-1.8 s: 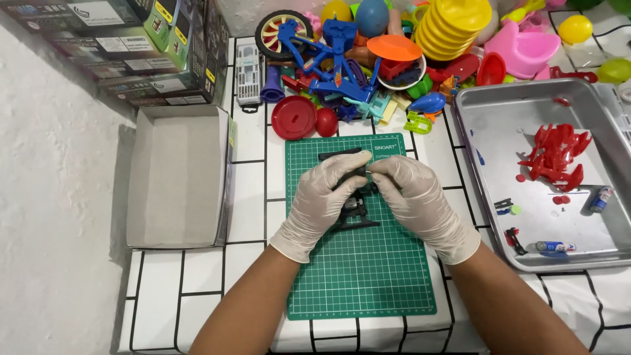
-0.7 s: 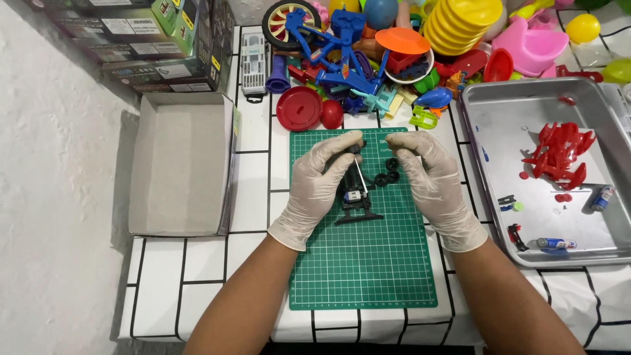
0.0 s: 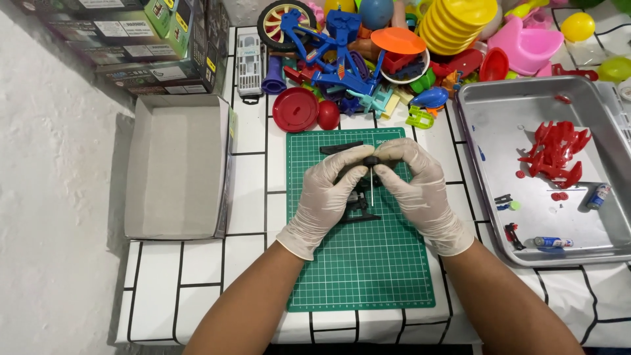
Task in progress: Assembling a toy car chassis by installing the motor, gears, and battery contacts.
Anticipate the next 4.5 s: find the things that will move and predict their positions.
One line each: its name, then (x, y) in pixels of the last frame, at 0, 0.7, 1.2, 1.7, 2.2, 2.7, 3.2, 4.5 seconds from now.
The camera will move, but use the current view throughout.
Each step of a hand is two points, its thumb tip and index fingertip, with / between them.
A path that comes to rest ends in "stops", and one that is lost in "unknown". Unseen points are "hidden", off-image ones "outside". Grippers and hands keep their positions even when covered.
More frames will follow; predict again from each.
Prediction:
black toy car chassis: (353, 187) (353, 187) (353, 187) (353, 187) (350, 175) stops
small black wheel: (371, 161) (399, 142) (394, 147) (391, 149) (387, 149) (385, 150) stops
thin metal axle: (372, 185) (377, 147) (373, 154) (372, 154) (375, 151) hidden hidden hidden
left hand: (366, 166)/(369, 150) (336, 165)/(326, 137) (331, 167)/(318, 170) (338, 174)/(329, 180) (341, 164)/(336, 165) (348, 160)/(344, 141) (349, 159)/(343, 137) (353, 158)/(344, 136)
right hand: (371, 166)/(374, 158) (390, 148)/(400, 126) (385, 151)/(390, 132) (383, 153)/(387, 136) (377, 153)/(382, 138) (378, 152)/(384, 137) (382, 149)/(386, 137) (383, 149)/(386, 138)

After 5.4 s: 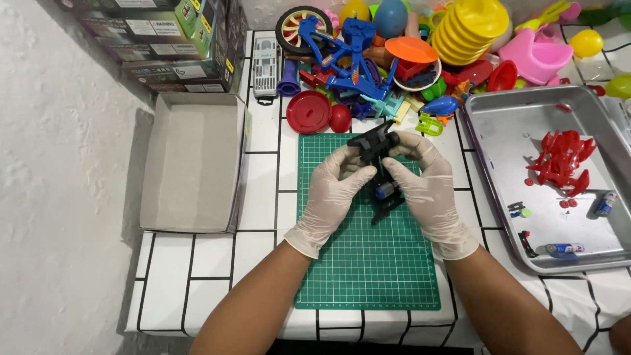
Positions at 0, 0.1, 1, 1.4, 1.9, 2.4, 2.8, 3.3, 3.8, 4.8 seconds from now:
black toy car chassis: (381, 172) (385, 169) (350, 144) (344, 146) (339, 143) (342, 146) (342, 147) (346, 149) stops
small black wheel: (392, 139) (393, 138) (324, 166) (322, 170) hidden hidden hidden hidden hidden hidden
small black wheel: (387, 184) (387, 184) (387, 184) (387, 184) (368, 172) stops
left hand: (378, 167)/(367, 146) (387, 178)/(375, 145) (331, 145)/(344, 121) (338, 150)/(337, 119) (346, 150)/(337, 122) (354, 154)/(348, 126) (356, 154)/(347, 121) (357, 154)/(352, 123) (358, 154)/(355, 125) (354, 157)/(350, 138)
right hand: (379, 159)/(391, 134) (386, 154)/(394, 130) (414, 148)/(403, 138) (385, 191)/(383, 173) (367, 180)/(365, 159) (373, 177)/(369, 161) (373, 176)/(370, 164) (369, 179)/(368, 165) (370, 178)/(368, 168) (389, 173)/(369, 163)

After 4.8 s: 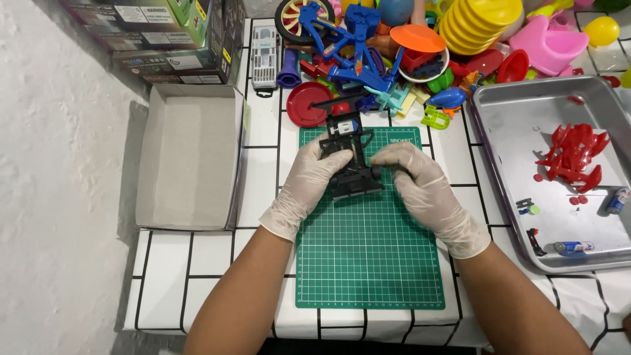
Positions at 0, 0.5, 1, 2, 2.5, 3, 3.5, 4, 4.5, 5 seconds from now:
black toy car chassis: (348, 148) (351, 148) (355, 150) (358, 149) (364, 173) (369, 207) (370, 174) (407, 178) (408, 231) (383, 214)
small black wheel: hidden hidden hidden hidden hidden hidden hidden hidden (409, 180) (382, 171)
small black wheel: (376, 173) (378, 171) (380, 175) (380, 175) (382, 187) (381, 197) (390, 144) (407, 127) hidden hidden
left hand: (358, 154)/(354, 134) (360, 155)/(356, 136) (368, 161)/(364, 136) (371, 158)/(365, 132) (373, 166)/(370, 143) (372, 170)/(368, 147) (345, 146)/(343, 121) (301, 128)/(365, 138) (380, 178)/(384, 178) (370, 176)/(356, 170)
right hand: (394, 170)/(374, 160) (404, 168)/(380, 168) (399, 174)/(366, 165) (399, 176)/(371, 162) (390, 158)/(388, 136) (384, 158)/(384, 145) (393, 153)/(401, 125) (415, 142)/(421, 121) (398, 160)/(398, 141) (420, 150)/(414, 138)

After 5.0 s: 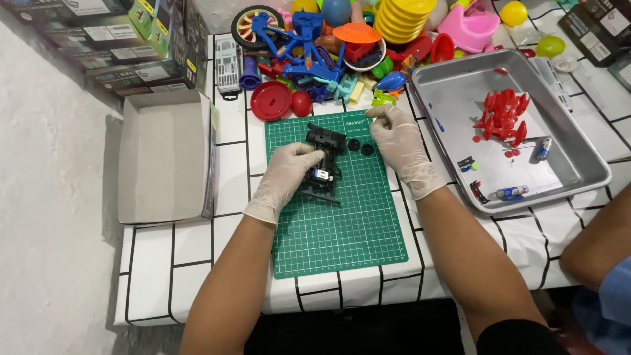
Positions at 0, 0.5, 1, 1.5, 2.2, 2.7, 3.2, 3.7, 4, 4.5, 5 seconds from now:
small black wheel: (354, 145) (354, 145) (354, 145) (354, 145) (354, 145) (354, 145) (354, 145) (341, 132) (330, 133) (333, 137) (334, 138)
left hand: (328, 153)/(318, 152) (316, 157)/(305, 154) (311, 160)/(297, 151) (310, 160)/(294, 144) (371, 161)/(364, 142) (354, 146)/(351, 149) (348, 155)/(352, 130) (347, 137)/(350, 119) (328, 135)/(337, 116) (333, 138)/(342, 121) (335, 139)/(342, 122)
right hand: (372, 128)/(365, 119) (407, 135)/(402, 127) (517, 147)/(508, 152) (508, 149)/(508, 157) (371, 127)/(377, 125) (350, 139)/(350, 133) (376, 121)/(375, 117) (370, 126)/(366, 122) (350, 145)/(346, 140) stops

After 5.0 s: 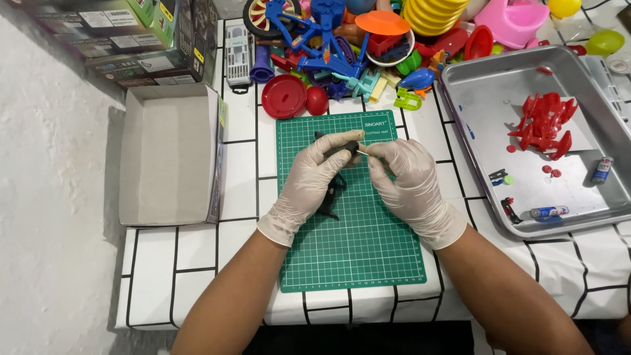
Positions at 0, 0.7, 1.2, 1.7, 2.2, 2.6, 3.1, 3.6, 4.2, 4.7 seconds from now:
black toy car chassis: (332, 189) (332, 189) (332, 189) (332, 189) (332, 189) (332, 189) (332, 189) (332, 189) (318, 165) (323, 168)
small black wheel: (348, 156) (348, 156) (348, 156) (348, 156) (348, 156) (348, 156) (348, 156) (348, 156) (321, 134) (301, 150)
small black wheel: (351, 148) (352, 157) (345, 143) (336, 149) (322, 141) (306, 133) (318, 139) hidden hidden hidden
thin metal axle: (363, 153) (362, 161) (356, 152) (350, 169) (323, 156) (315, 144) (315, 150) hidden hidden (301, 161)
small green gear: (508, 179) (508, 179) (508, 179) (508, 179) (508, 179) (508, 179) (449, 199) (375, 223) (361, 201) (368, 162)
left hand: (353, 149)/(362, 130) (355, 161)/(360, 144) (346, 146)/(348, 125) (341, 151)/(342, 138) (319, 137)/(328, 133) (301, 130)/(310, 113) (310, 133)/(322, 127) (321, 129)/(336, 128) (300, 138)/(302, 145) (286, 146)/(286, 150)
right hand: (369, 153)/(363, 149) (366, 162)/(365, 162) (361, 155)/(358, 138) (361, 157)/(356, 140) (399, 135)/(389, 127) (518, 152)/(509, 148) (521, 174)/(513, 179) (381, 223)/(366, 223) (368, 202)/(358, 206) (372, 160)/(369, 161)

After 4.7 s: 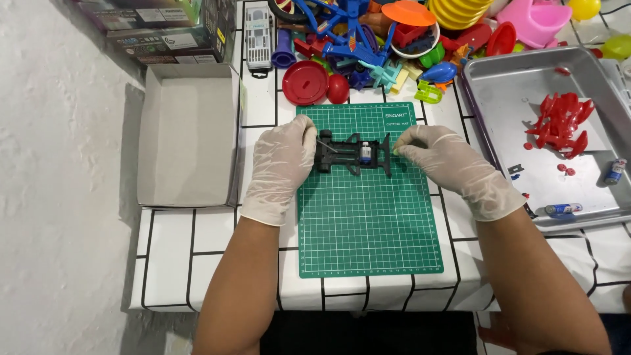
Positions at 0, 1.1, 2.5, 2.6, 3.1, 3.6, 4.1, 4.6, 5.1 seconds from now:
black toy car chassis: (353, 154) (359, 148) (357, 155) (354, 155) (347, 145) (339, 127) (341, 129) (350, 140) (351, 138)
small black wheel: (323, 166) hidden hidden hidden (340, 180) (349, 159) (347, 164) (356, 170) (358, 170)
small black wheel: hidden (340, 117) (406, 111) (401, 113) (403, 108) (409, 111) (403, 115) (397, 118) (391, 122)
thin metal axle: (326, 147) (349, 133) (406, 95) (400, 98) (400, 94) (395, 95) (371, 114) (368, 119) (376, 118)
small green gear: (396, 151) hidden hidden hidden hidden (328, 104) (331, 105) (342, 113) (345, 110)
left hand: (312, 132)/(311, 136) (337, 114)/(342, 104) (354, 181)/(349, 131) (353, 180)/(343, 135) (368, 166)/(339, 124) (355, 124)/(334, 107) (363, 131)/(333, 99) (345, 121)/(345, 108) (343, 129)/(346, 109)
right hand: (399, 149)/(394, 150) (387, 126)/(377, 108) (405, 107)/(403, 97) (401, 110)/(398, 100) (404, 107)/(399, 95) (408, 106)/(403, 96) (390, 123)/(386, 113) (384, 127)/(379, 115) (386, 124)/(387, 110)

